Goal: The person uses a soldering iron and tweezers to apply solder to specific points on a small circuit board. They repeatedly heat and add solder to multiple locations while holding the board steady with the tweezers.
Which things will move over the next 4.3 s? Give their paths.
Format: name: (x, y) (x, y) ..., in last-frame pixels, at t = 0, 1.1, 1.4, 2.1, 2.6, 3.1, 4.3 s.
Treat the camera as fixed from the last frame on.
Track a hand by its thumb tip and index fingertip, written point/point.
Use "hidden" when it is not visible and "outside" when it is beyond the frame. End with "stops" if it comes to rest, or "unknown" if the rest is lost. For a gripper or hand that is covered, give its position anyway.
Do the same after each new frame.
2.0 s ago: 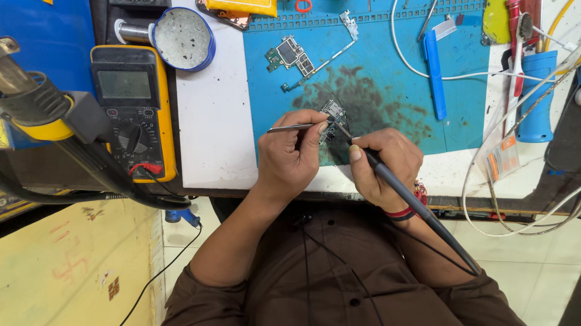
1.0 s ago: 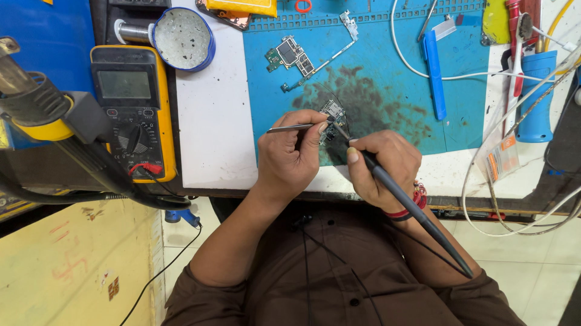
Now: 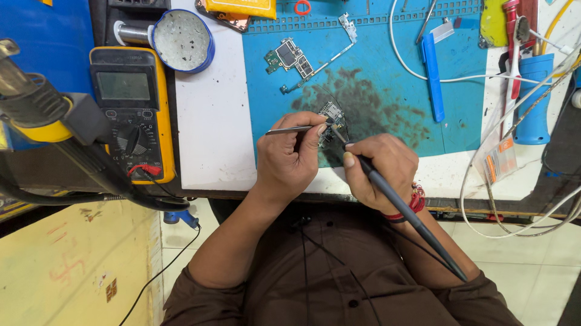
grey soldering iron: (388, 190) (345, 153) (362, 162) (390, 169) (395, 189) stops
metal tweezers: (296, 129) (265, 119) (264, 115) (288, 138) (292, 139) stops
left hand: (321, 125)/(319, 119) (295, 113)/(293, 102) (292, 111)/(292, 103) (313, 133)/(313, 125) (316, 132)/(314, 125) stops
right hand: (349, 152)/(354, 150) (317, 141)/(339, 99) (338, 148)/(355, 113) (361, 143)/(371, 134) (355, 152)/(361, 152) stops

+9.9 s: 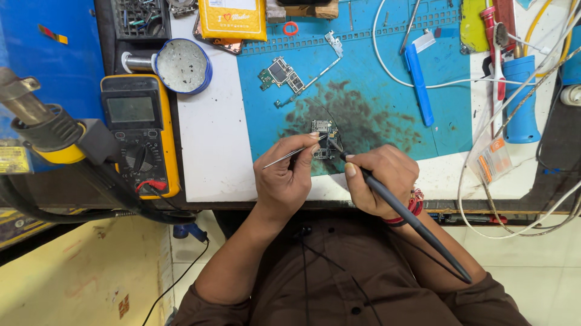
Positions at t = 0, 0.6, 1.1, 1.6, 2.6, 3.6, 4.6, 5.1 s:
grey soldering iron: (386, 196) (384, 193) (348, 169) (368, 161) (402, 196) (400, 198) (395, 198) (395, 195)
metal tweezers: (293, 152) (294, 152) (264, 156) (280, 153) (296, 153) (295, 153) (293, 152) (286, 152)
left hand: (313, 145)/(313, 138) (315, 145)/(313, 138) (292, 149)/(287, 140) (307, 147)/(302, 139) (320, 150)/(319, 144) (320, 149)/(317, 143) (318, 148)/(316, 143) (313, 147)/(310, 140)
right hand: (351, 161)/(355, 159) (349, 158)/(353, 156) (330, 163)/(333, 135) (342, 155)/(363, 119) (361, 166)/(369, 167) (360, 167)/(367, 167) (356, 167)/(365, 167) (361, 162)/(365, 153)

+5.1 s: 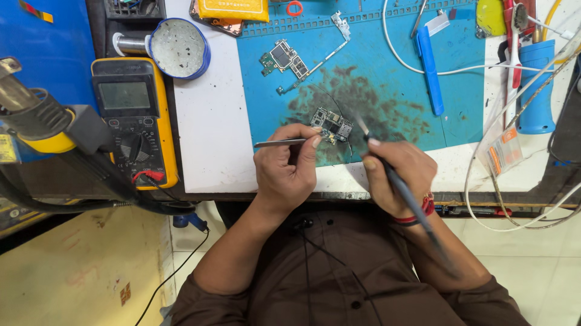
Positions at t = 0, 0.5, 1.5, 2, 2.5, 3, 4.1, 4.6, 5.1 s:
grey soldering iron: (401, 187) (363, 161) (420, 154) (407, 177) (408, 179) (406, 183) (399, 183) stops
right hand: (366, 153)/(371, 143) (340, 151)/(354, 123) (398, 135)/(421, 116) (364, 147)/(369, 146) (359, 148)/(374, 143) (366, 151)/(370, 150) (360, 153)/(366, 151) stops

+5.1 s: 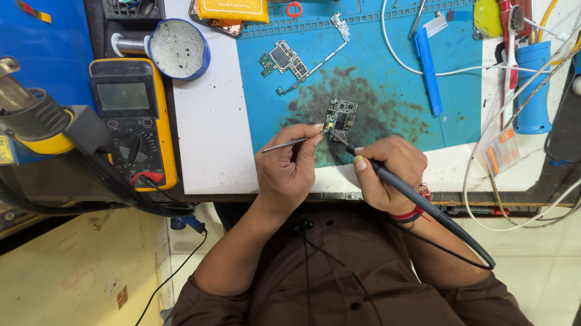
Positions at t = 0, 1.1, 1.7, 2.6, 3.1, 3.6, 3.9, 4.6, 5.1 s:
grey soldering iron: (399, 185) (399, 185) (397, 183) (395, 189) (390, 191) (350, 152) (350, 157) (347, 149) (347, 150)
metal tweezers: (292, 142) (293, 142) (292, 143) (286, 143) (280, 139) (264, 140) (266, 144) (165, 82) (169, 79)
small rectangular circuit board: (340, 121) (340, 121) (340, 121) (340, 121) (340, 121) (334, 121) (326, 129) (326, 121) (327, 121)
left hand: (317, 135)/(315, 129) (317, 135)/(314, 129) (316, 136)/(313, 129) (311, 137)/(307, 130) (305, 133)/(303, 127) (289, 134)/(283, 125) (292, 137)/(287, 126) (185, 63)/(176, 56) (184, 61)/(179, 56)
right hand: (359, 155)/(363, 154) (359, 154)/(364, 154) (359, 153)/(365, 154) (353, 157)/(358, 156) (355, 147)/(361, 137) (330, 141)/(343, 106) (342, 138)/(337, 110) (322, 143)/(338, 108) (320, 144)/(337, 110)

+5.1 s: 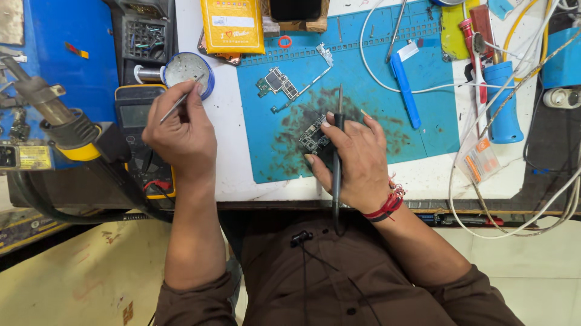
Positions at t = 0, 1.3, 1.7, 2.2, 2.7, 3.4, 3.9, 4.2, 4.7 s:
grey soldering iron: (337, 161) (396, 180) (396, 179) (405, 173) (398, 179) stops
metal tweezers: (180, 101) (290, 144) (290, 144) (287, 143) (293, 147) stops
left hand: (193, 86)/(189, 82) (314, 138)/(308, 135) (314, 138)/(309, 135) (313, 138)/(305, 133) (316, 141)/(310, 137) stops
right hand: (313, 156)/(325, 125) (361, 154)/(364, 152) (359, 153)/(363, 151) (363, 150)/(376, 141) (359, 152)/(365, 154) (357, 153)/(365, 155) (358, 153)/(366, 154) stops

